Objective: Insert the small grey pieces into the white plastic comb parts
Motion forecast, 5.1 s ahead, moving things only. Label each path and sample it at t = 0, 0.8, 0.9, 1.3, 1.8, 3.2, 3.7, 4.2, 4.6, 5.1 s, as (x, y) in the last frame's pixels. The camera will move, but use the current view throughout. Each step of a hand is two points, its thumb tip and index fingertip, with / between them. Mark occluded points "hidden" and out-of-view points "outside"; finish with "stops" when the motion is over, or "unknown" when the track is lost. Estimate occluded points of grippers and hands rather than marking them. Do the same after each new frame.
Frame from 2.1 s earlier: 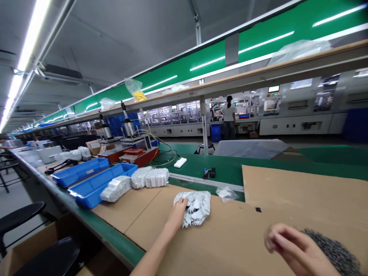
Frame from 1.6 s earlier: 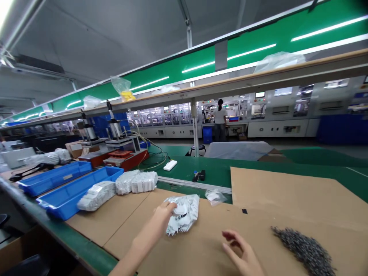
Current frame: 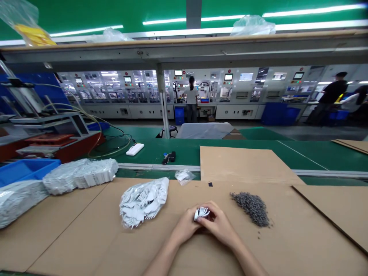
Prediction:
stack of white plastic comb parts: (202, 214) (194, 207) (197, 205) (204, 207) (208, 212) (207, 209) (208, 212) (208, 221) (201, 216) (184, 198)
left hand: (207, 221)/(211, 212) (200, 205)/(195, 211) (201, 206)/(192, 211) (204, 206)/(197, 211) (206, 225)/(200, 221) (199, 205)/(205, 220) (213, 221)/(214, 207) (213, 227)/(218, 220) (206, 220)/(200, 198) (196, 201)/(195, 200)
right hand: (200, 218)/(199, 210) (207, 209)/(208, 207) (206, 208)/(208, 200) (212, 199)/(207, 197) (203, 216)/(203, 215) (202, 210)/(201, 207) (198, 214)/(201, 214) (200, 226)/(197, 209) (205, 214)/(202, 210) (207, 206)/(205, 204)

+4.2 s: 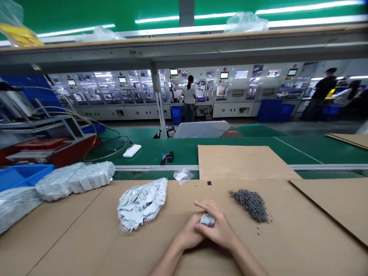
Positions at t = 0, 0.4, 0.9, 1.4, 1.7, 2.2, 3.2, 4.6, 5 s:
stack of white plastic comb parts: (207, 220) (200, 216) (183, 198) (199, 208) (194, 204) (195, 207) (198, 210) (193, 206) (193, 206)
left hand: (212, 226)/(218, 219) (205, 220)/(199, 198) (195, 200)/(194, 200) (208, 212)/(206, 213) (204, 206)/(201, 206) (206, 212)/(203, 210) (206, 212)/(205, 209) (203, 209)/(200, 207) (202, 208)/(200, 206)
right hand: (199, 226)/(196, 209) (204, 213)/(201, 210) (206, 206)/(204, 203) (258, 227)/(261, 232) (233, 218)/(233, 224) (210, 213)/(208, 212) (211, 210)/(213, 208) (209, 217)/(208, 220) (208, 218)/(208, 220)

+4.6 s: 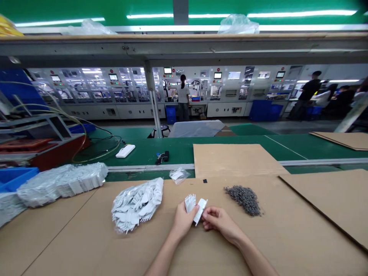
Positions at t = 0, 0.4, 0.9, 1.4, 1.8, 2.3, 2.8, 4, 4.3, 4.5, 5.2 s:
stack of white plastic comb parts: (190, 204) (190, 204) (193, 206) (196, 211) (185, 203) (185, 202) (188, 206) (188, 205) (188, 206) (188, 206) (183, 202)
clump of small grey pieces: (244, 199) (244, 199) (244, 199) (244, 199) (244, 199) (244, 199) (244, 199) (244, 199) (244, 199) (244, 199) (235, 195)
single white plastic comb part: (200, 212) (201, 211) (204, 211) (205, 217) (186, 226) stops
left hand: (199, 206)/(197, 205) (199, 205)/(197, 204) (203, 210)/(199, 208) (204, 214)/(202, 212) (191, 207)/(189, 209) (192, 203)/(189, 207) (195, 202)/(193, 206) (196, 204)/(194, 204) (197, 205)/(195, 205) (196, 205)/(195, 206) (188, 202)/(187, 203)
right hand: (205, 214)/(205, 217) (204, 215)/(205, 217) (208, 209)/(209, 213) (209, 216)/(210, 218) (249, 210)/(247, 206) (265, 222)/(265, 224) (200, 213)/(202, 218) (201, 212)/(201, 215) (201, 212)/(202, 217) (201, 214)/(201, 219) (231, 197)/(232, 189)

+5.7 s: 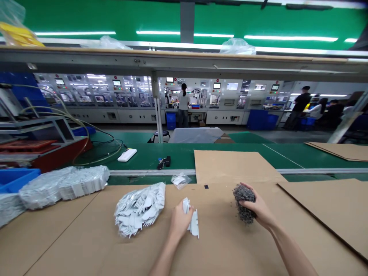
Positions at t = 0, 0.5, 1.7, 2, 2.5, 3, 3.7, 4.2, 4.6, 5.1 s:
stack of white plastic comb parts: (186, 206) (186, 206) (185, 206) (187, 206) (186, 206) (187, 206) (188, 206) (186, 206) (197, 203) (217, 194)
clump of small grey pieces: (245, 202) (248, 205) (227, 208) (241, 198) (236, 202) (236, 202) (236, 202) (241, 197) (245, 193) (239, 195)
left hand: (191, 206)/(190, 209) (191, 207)/(190, 209) (190, 206)/(190, 207) (191, 206)/(191, 208) (191, 206)/(191, 207) (191, 207)/(191, 209) (192, 207)/(191, 209) (191, 206)/(190, 208) (204, 204)/(201, 205) (226, 195)/(221, 198)
right hand: (242, 200)/(241, 185) (243, 199)/(244, 187) (226, 197)/(224, 196) (234, 195)/(237, 186) (256, 194)/(253, 190) (259, 199)/(258, 198) (248, 225)/(245, 228) unknown

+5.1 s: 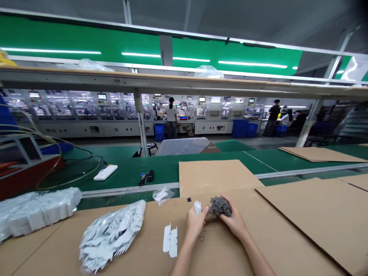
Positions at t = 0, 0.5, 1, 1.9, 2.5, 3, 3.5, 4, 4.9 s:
left hand: (206, 207)/(202, 211) (209, 212)/(203, 213) (207, 215)/(203, 214) (209, 216)/(206, 212) (211, 215)/(208, 210) stops
right hand: (221, 214)/(221, 197) (220, 216)/(219, 198) (220, 215)/(220, 197) (224, 206)/(223, 198) stops

